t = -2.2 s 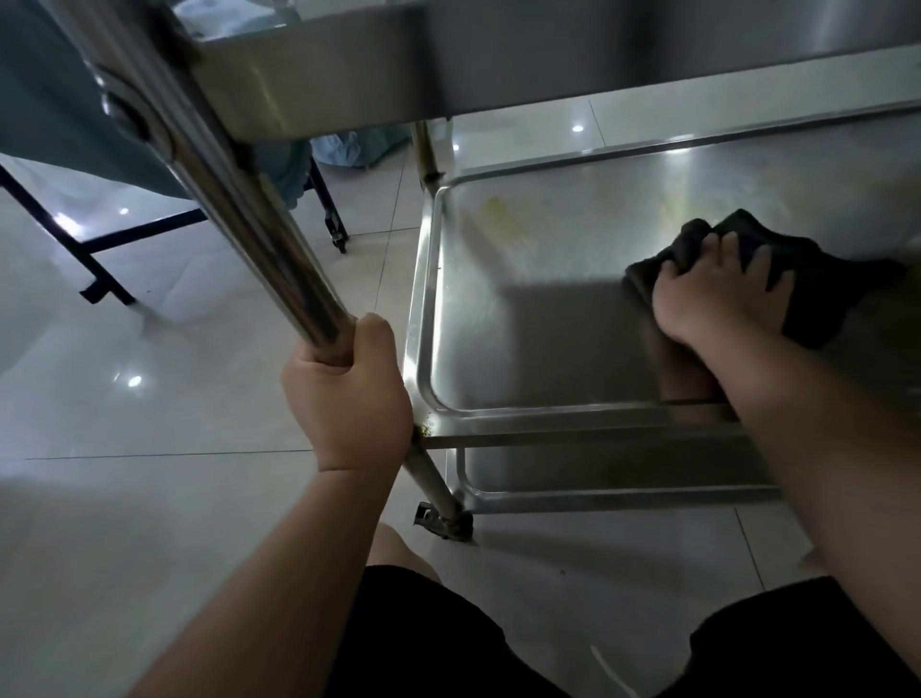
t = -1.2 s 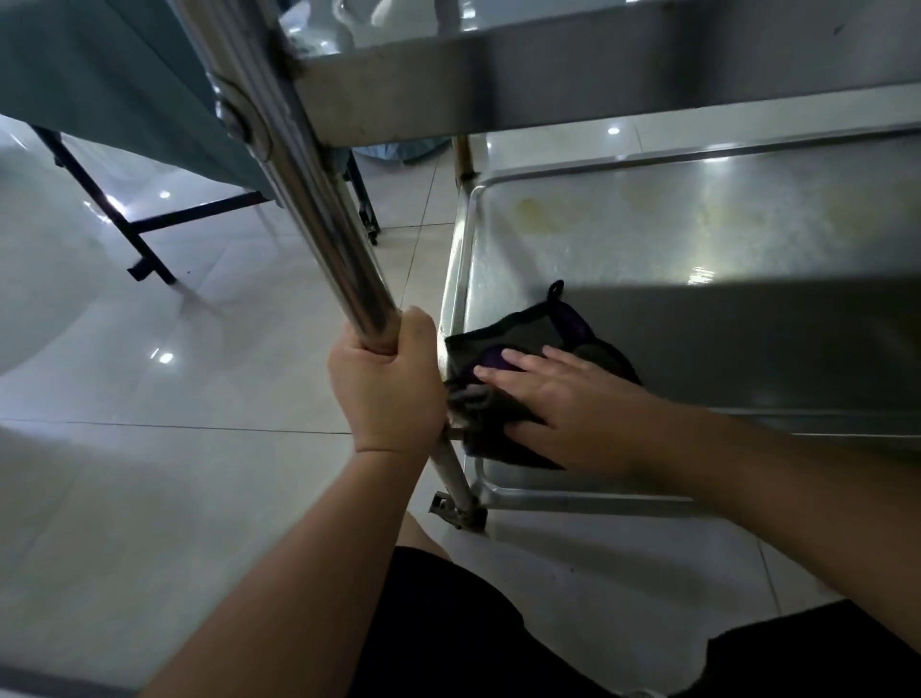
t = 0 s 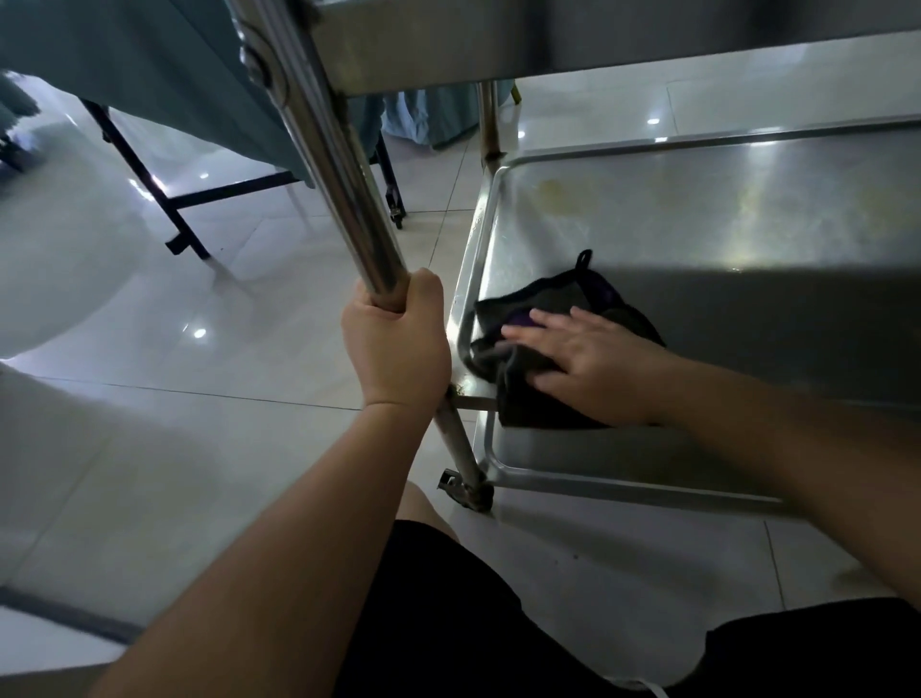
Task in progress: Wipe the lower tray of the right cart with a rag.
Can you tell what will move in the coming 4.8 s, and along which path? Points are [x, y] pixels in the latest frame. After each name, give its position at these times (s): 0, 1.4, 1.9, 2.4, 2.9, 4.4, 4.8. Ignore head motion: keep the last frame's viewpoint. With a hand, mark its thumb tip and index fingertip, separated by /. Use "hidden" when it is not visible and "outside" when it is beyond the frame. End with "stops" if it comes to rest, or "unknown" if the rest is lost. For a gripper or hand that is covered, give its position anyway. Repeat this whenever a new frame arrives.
dark cleaning rag: [558, 343] [877, 360] outside outside outside outside outside
left hand: [421, 283]/[408, 318] [762, 382]/[733, 347] outside/[861, 308] outside/[839, 298] outside/[837, 302] outside/[844, 299] outside/[840, 299]
right hand: [528, 370]/[502, 326] [806, 411]/[786, 324] outside outside outside outside outside

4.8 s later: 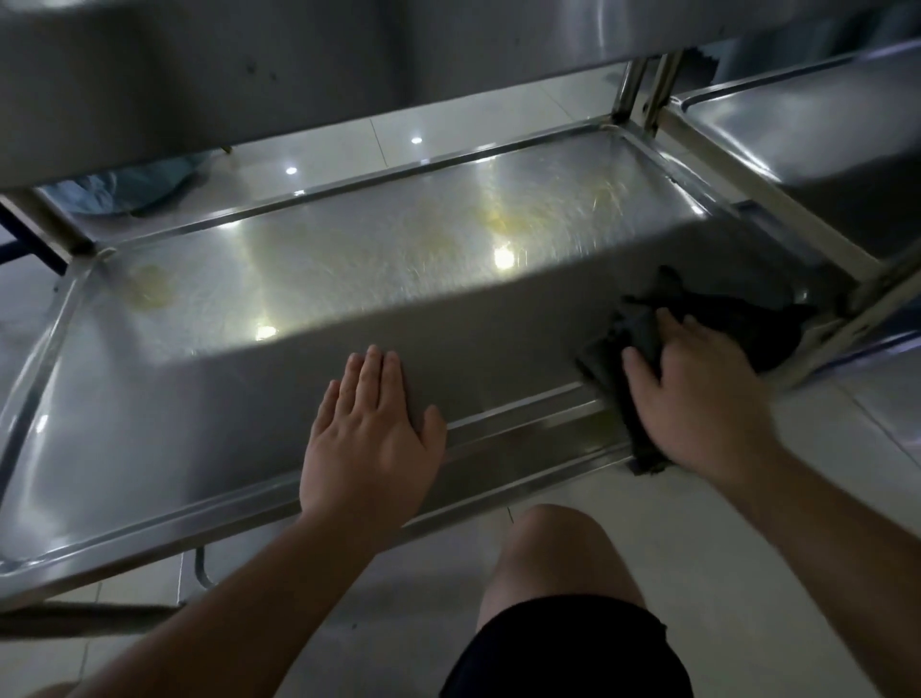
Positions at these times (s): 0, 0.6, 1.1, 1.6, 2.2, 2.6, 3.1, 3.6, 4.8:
dark cleaning rag: [679, 353] [739, 270] [525, 313] [513, 319] [498, 317] [251, 374] [559, 333] [520, 376] hidden
left hand: [432, 398]/[386, 342] [433, 395]/[383, 342] [363, 388]/[322, 335] [170, 422]/[137, 386] [162, 425]/[132, 388] [129, 418]/[100, 381] [143, 419]/[118, 386] [156, 417]/[134, 389] unknown
right hand: [635, 354]/[661, 340] [676, 256]/[724, 235] [464, 320]/[477, 275] [437, 309]/[486, 275] [425, 305]/[484, 276] [155, 420]/[201, 353] [485, 338]/[519, 282] [418, 390]/[495, 326] unknown

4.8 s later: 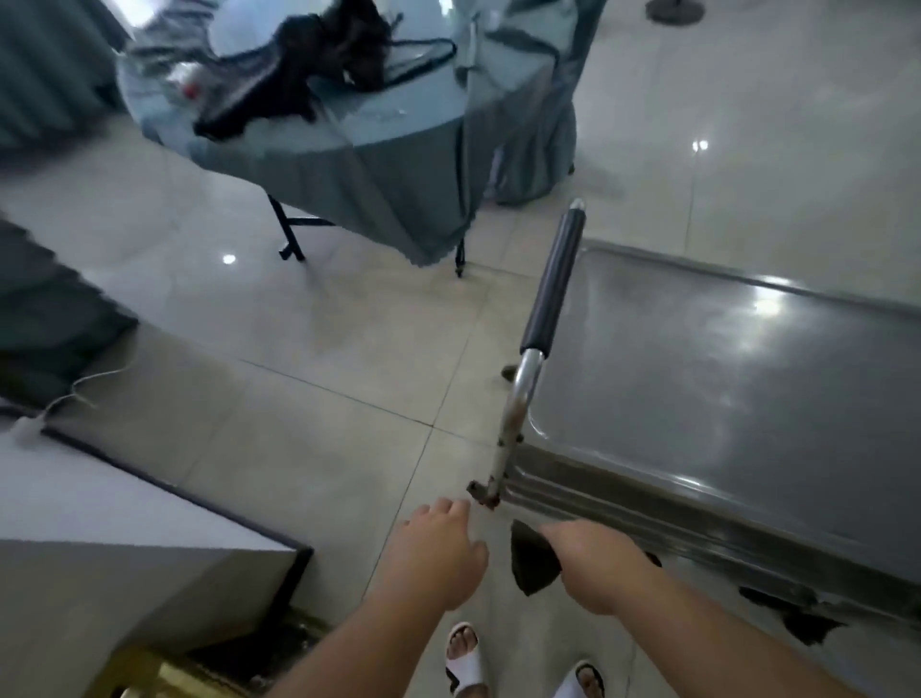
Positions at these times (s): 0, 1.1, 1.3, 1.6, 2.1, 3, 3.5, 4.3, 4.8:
dark cleaning rag: [535, 556] [348, 292] [359, 242] [363, 196] [440, 153] [628, 59] [773, 110] outside [874, 239]
left hand: [480, 534]/[463, 497] [292, 293]/[279, 273] [303, 233]/[297, 214] [303, 184]/[306, 175] [388, 132]/[392, 131] [603, 38]/[612, 42] [761, 57]/[777, 63] outside outside
right hand: [577, 571]/[544, 557] [375, 288]/[358, 294] [385, 243]/[370, 250] [382, 204]/[373, 205] [452, 160]/[446, 161] [636, 64]/[628, 68] [771, 116]/[767, 119] [898, 195]/[899, 179] [856, 234]/[861, 230]

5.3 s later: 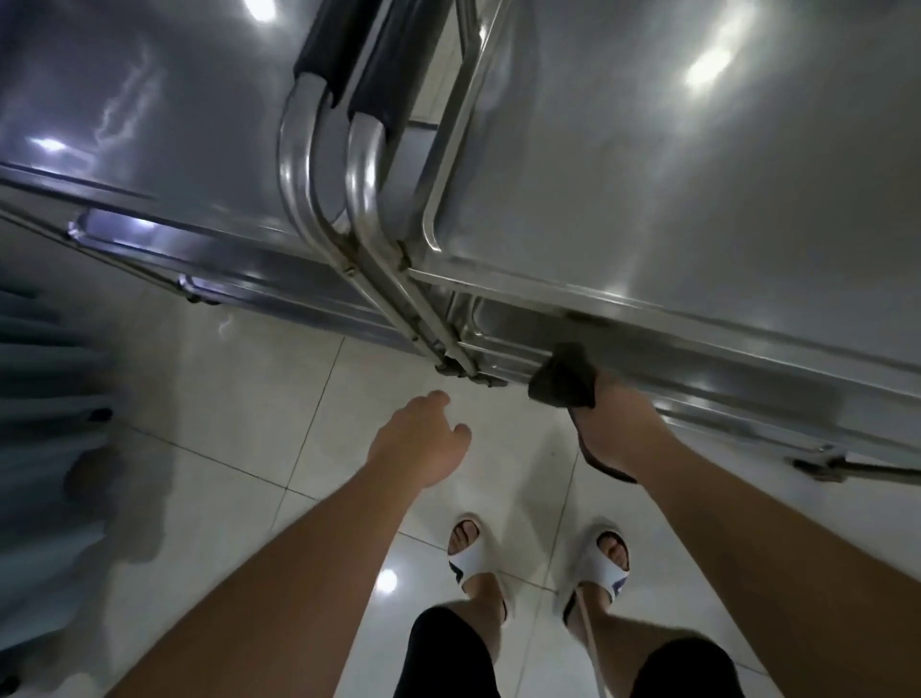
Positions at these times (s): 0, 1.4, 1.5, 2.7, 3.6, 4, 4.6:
dark cleaning rag: [566, 380] [658, 328] [667, 308] [519, 241] [501, 260] [509, 312] [647, 351]
left hand: [463, 421]/[445, 392] [444, 303]/[443, 312] [444, 304]/[442, 310] [449, 307]/[440, 323] [449, 305]/[441, 322] [448, 306]/[446, 316] [505, 378]/[494, 356]
right hand: [580, 400]/[577, 393] [615, 329]/[650, 291] [619, 307]/[658, 274] [475, 253]/[494, 216] [455, 284]/[459, 253] [471, 331]/[469, 296] [605, 359]/[613, 321]

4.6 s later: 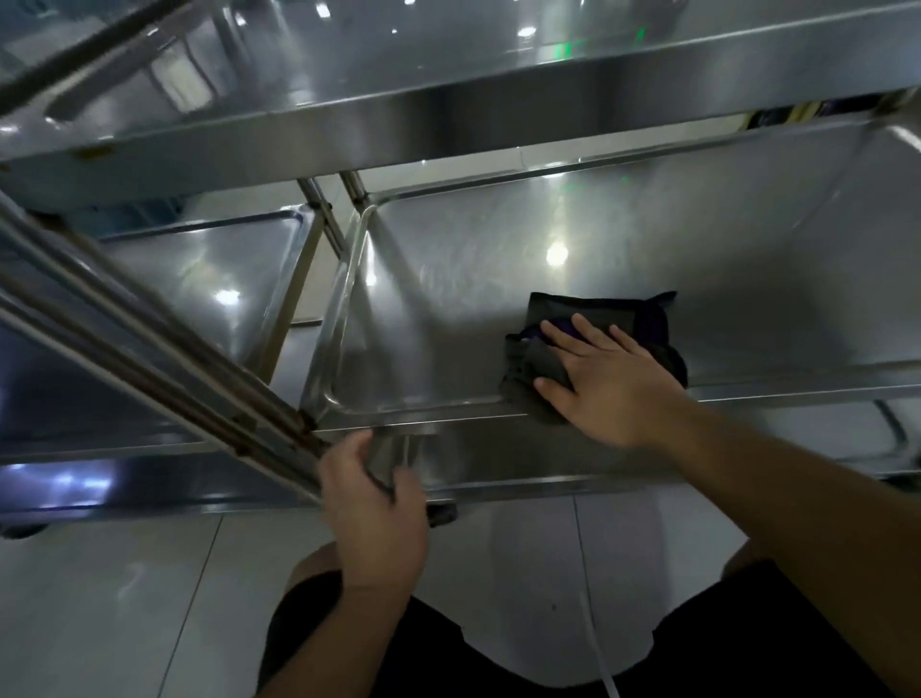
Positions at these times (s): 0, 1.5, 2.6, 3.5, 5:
dark cleaning rag: [593, 348] outside outside outside [727, 207]
left hand: [395, 464]/[368, 432] [614, 353]/[584, 305] [613, 357]/[580, 311] [621, 357]/[584, 313] [630, 358]/[586, 306]
right hand: [537, 376]/[531, 331] outside [879, 336]/[875, 290] [860, 234]/[879, 196] [661, 215]/[676, 190]

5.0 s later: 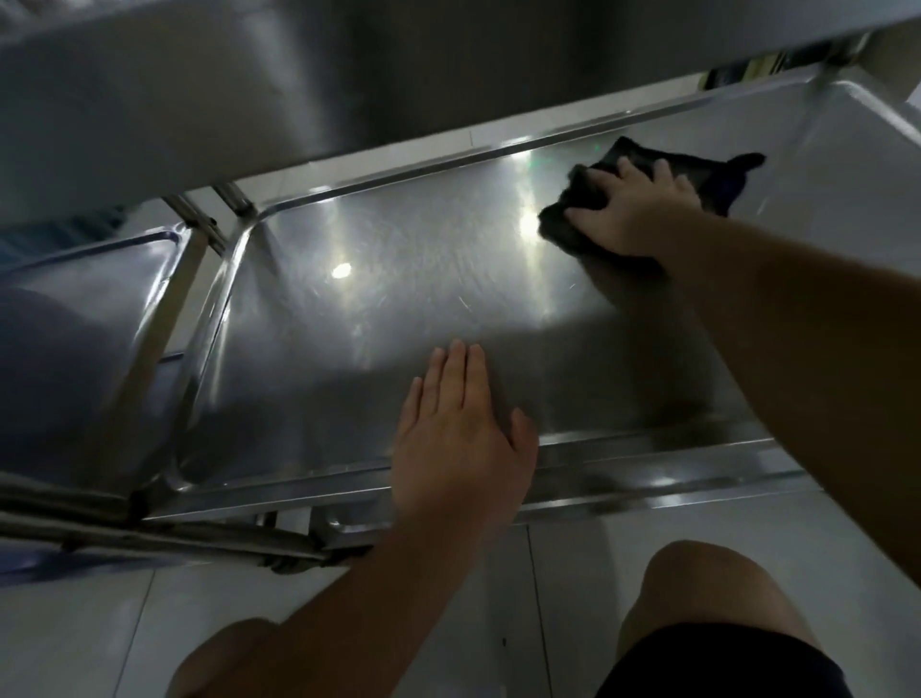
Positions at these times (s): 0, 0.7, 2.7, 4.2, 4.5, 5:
dark cleaning rag: [645, 194] [579, 298] [443, 464] [356, 467] [353, 436] [366, 401]
left hand: [514, 401]/[470, 335] [510, 405]/[467, 352] [391, 594]/[397, 546] [292, 519]/[287, 535] stops
right hand: [566, 211]/[591, 175] [520, 341]/[510, 282] [428, 475]/[437, 460] [325, 488]/[332, 446] [318, 462]/[320, 426] [331, 423]/[342, 391]

